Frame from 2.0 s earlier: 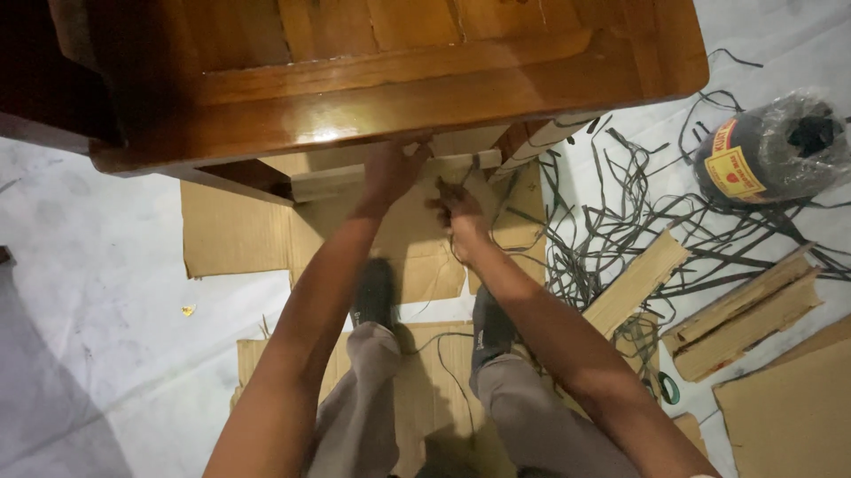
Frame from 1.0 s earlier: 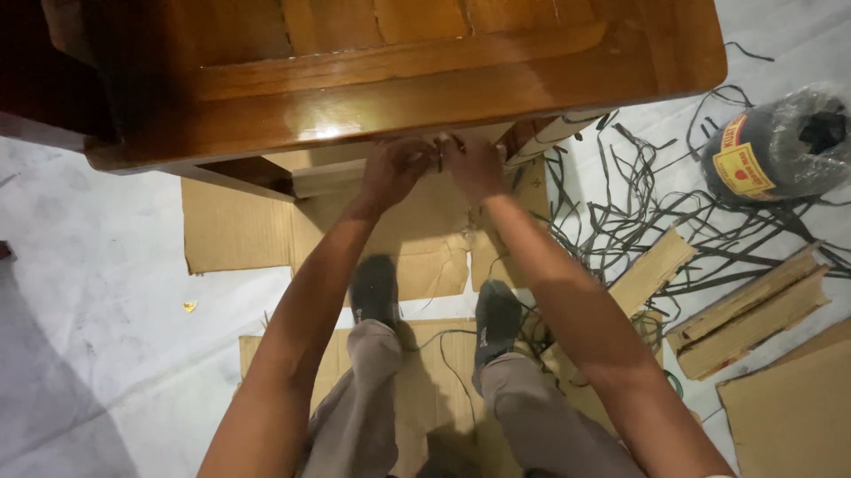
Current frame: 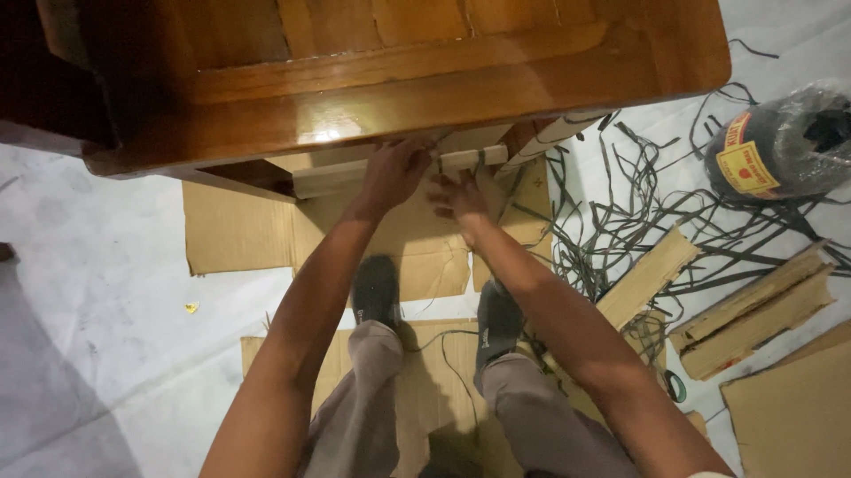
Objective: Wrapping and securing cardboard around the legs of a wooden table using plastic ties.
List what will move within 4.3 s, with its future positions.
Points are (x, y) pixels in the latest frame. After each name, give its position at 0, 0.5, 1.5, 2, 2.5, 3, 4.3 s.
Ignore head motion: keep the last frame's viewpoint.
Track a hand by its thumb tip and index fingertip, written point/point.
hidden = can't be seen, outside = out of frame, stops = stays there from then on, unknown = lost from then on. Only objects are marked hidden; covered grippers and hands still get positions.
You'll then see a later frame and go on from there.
left hand: (430, 154)/(432, 141) (432, 154)/(429, 142) (428, 159)/(430, 155) (430, 165)/(434, 155) (425, 160)/(424, 156) (428, 157)/(427, 162) (409, 135)/(401, 129)
right hand: (448, 177)/(450, 167) (435, 186)/(432, 183) (435, 181)/(431, 171) (442, 153)/(455, 148) (435, 162)/(443, 162) (444, 153)/(442, 164) (445, 179)/(438, 173)

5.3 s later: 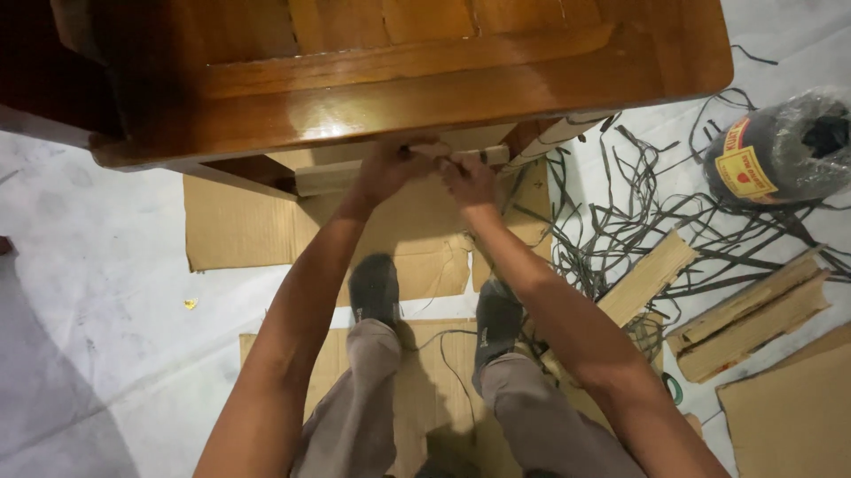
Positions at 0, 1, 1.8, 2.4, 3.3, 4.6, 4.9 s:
left hand: (428, 159)/(433, 143) (434, 162)/(435, 159) (435, 157)/(432, 159) (435, 153)/(427, 156) (433, 152)/(428, 149) (475, 255)/(479, 237) (470, 266)/(482, 254)
right hand: (444, 162)/(443, 164) (442, 168)/(446, 160) (447, 171)/(442, 165) (445, 184)/(442, 186) (455, 214)/(454, 209) (565, 221)/(565, 217) (555, 226)/(554, 223)

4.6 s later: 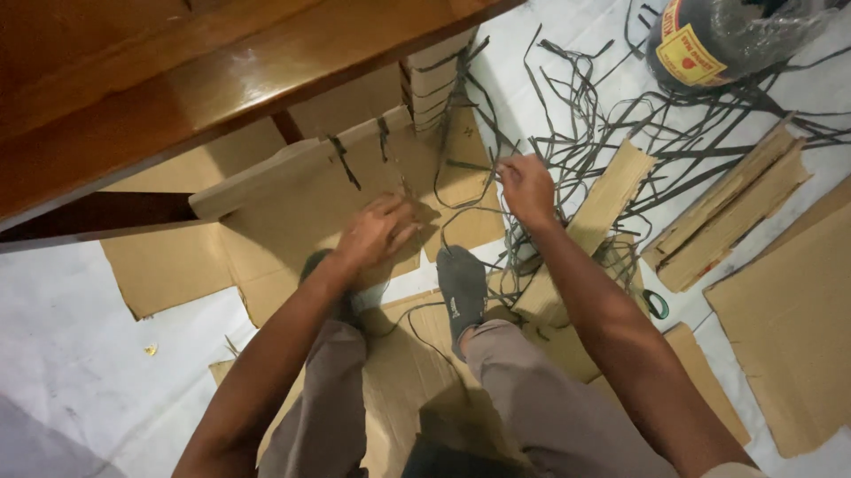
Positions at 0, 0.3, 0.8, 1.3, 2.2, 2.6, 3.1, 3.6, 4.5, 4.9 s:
black plastic tie: (481, 193) (473, 204) (443, 181) (387, 169) (350, 190) (368, 202) (366, 198) (328, 163) (314, 145) (317, 149)
left hand: (415, 229)/(414, 209) (412, 242)/(422, 226) (412, 197)/(401, 163) (352, 160)/(354, 159) (310, 170)/(299, 150) (314, 168)/(293, 136) (307, 125)/(299, 117) (298, 131)/(293, 120) (300, 140)/(298, 128) (300, 138)/(298, 125)
right hand: (501, 167)/(502, 162) (496, 173)/(495, 170) (455, 155)/(461, 156) (393, 170)/(391, 163) (347, 189)/(348, 192) (348, 167)/(337, 165) (341, 154)/(332, 155) (337, 168)/(340, 184) (322, 86)/(318, 104) (345, 186)/(336, 174)

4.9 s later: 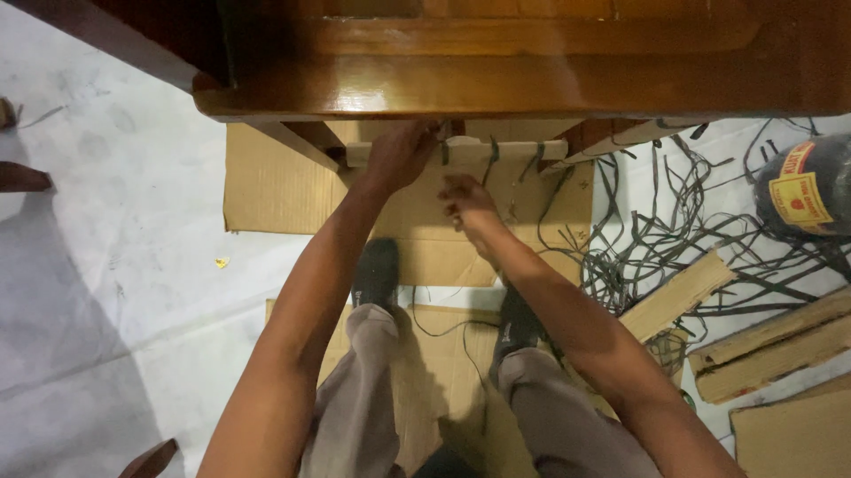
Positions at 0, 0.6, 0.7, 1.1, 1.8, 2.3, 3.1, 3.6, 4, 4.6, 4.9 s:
left hand: (436, 137)/(436, 124) (437, 138)/(432, 130) (434, 132)/(427, 118) (432, 131)/(431, 125) (438, 148)/(441, 135) (442, 158)/(441, 143) (440, 138)/(435, 128) (432, 156)/(433, 137) (432, 150)/(431, 131) (428, 146)/(427, 137) (433, 165)/(431, 140)
right hand: (449, 194)/(443, 180) (449, 168)/(436, 173) (446, 172)/(435, 185) (445, 184)/(450, 202) (454, 173)/(455, 161) (453, 131)/(455, 136) (444, 154)/(450, 141) (450, 148)/(452, 137) (447, 145)/(450, 135) (437, 155)/(442, 146) (443, 149)/(445, 146)

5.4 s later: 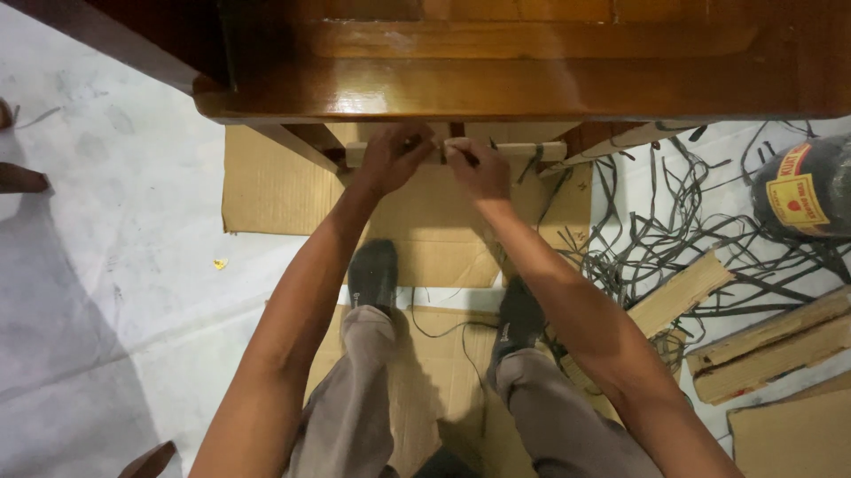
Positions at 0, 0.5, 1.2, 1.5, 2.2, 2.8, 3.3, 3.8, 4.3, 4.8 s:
right hand: (450, 149)/(451, 141) (450, 173)/(455, 173) (465, 165)/(461, 164) (443, 158)/(448, 143) (449, 148)/(456, 144) (443, 154)/(447, 142) (446, 154)/(448, 145) (444, 151)/(444, 148) (449, 172)/(454, 167) (451, 185)/(456, 184)

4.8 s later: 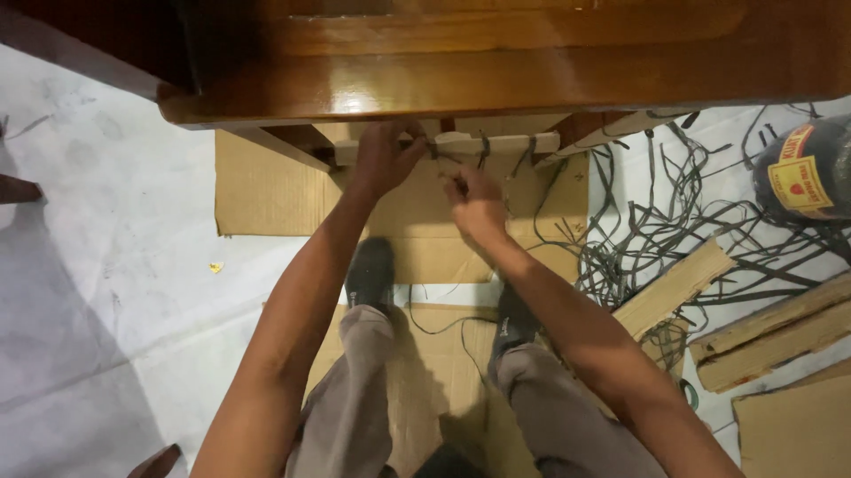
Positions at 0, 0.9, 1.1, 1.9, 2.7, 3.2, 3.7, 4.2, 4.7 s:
black plastic tie: hidden hidden hidden (590, 237) (502, 228) (465, 215) (442, 243) (435, 223) (421, 205)
left hand: (423, 141)/(417, 135) (429, 151)/(421, 123) (437, 160)/(432, 129) (493, 259)/(516, 249) (448, 177)/(465, 192) (462, 206)/(460, 224) (438, 227)/(435, 206) (393, 161)/(401, 128) (412, 135)/(405, 132)
right hand: (443, 181)/(449, 181) (488, 221)/(488, 218) (528, 231)/(524, 228) (608, 217)/(609, 208) (511, 242)/(513, 230) (482, 205)/(471, 203) (451, 198)/(449, 199) (424, 194)/(420, 193) (415, 168)/(410, 172)

